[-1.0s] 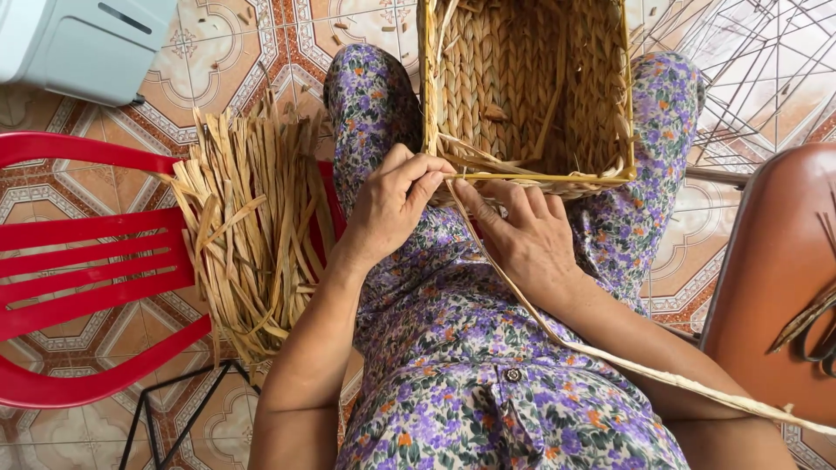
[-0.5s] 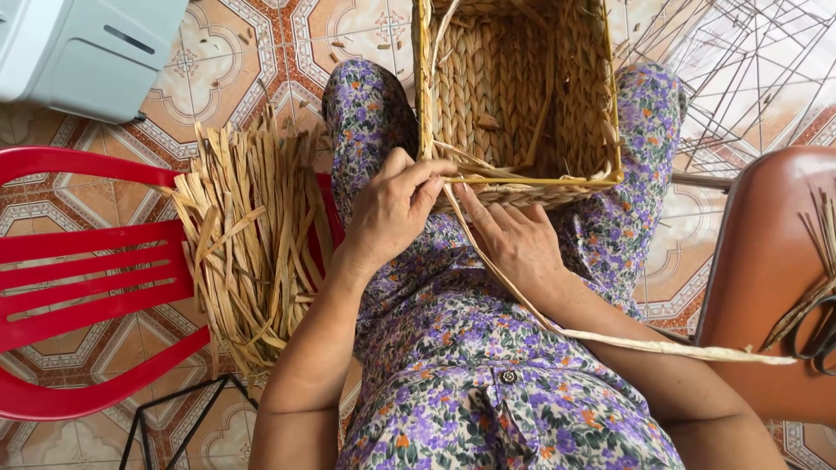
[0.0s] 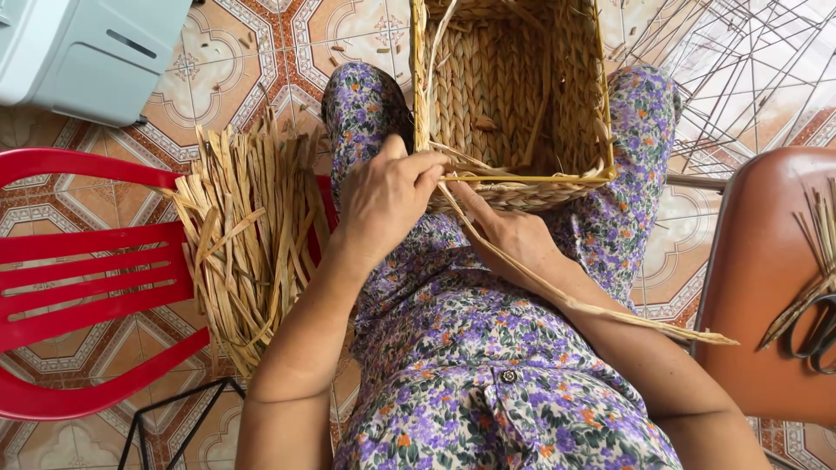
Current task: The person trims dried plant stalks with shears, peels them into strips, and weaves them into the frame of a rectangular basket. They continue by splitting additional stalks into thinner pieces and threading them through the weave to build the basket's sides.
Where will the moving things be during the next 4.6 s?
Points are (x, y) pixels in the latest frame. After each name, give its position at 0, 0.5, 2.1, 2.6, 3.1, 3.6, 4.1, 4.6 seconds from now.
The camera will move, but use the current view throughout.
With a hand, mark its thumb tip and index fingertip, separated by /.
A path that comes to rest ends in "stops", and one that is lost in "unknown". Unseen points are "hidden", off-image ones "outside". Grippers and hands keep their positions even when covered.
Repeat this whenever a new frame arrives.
long dried plant strip: (562, 298) (563, 301) (482, 62) (482, 66) (477, 61) (481, 61) (465, 61) (462, 67)
left hand: (439, 171)/(439, 160) (453, 179)/(461, 177) (443, 164)/(445, 164) (447, 160)/(444, 162) (457, 185)/(445, 174) (455, 187)/(438, 167) (448, 191)/(436, 170) (441, 162)/(435, 166)

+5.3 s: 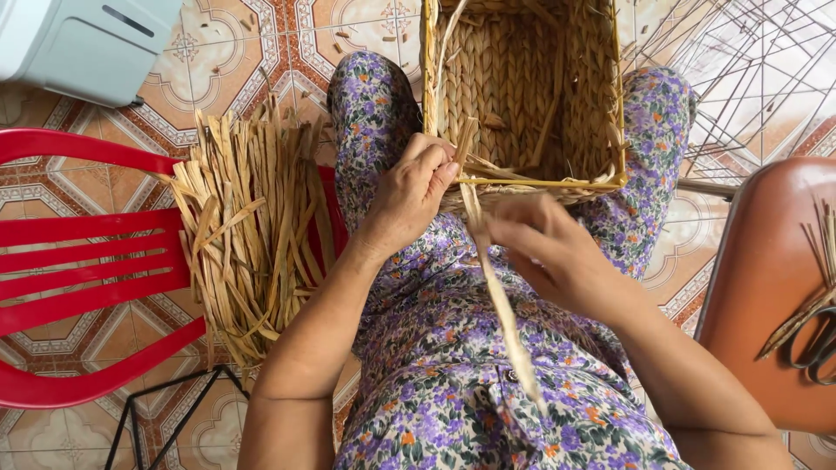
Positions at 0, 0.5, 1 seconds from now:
long dried plant strip: (500, 300) (533, 326) (527, 320)
right hand: (502, 265)/(485, 248) (616, 439)/(578, 417) outside/(598, 459)

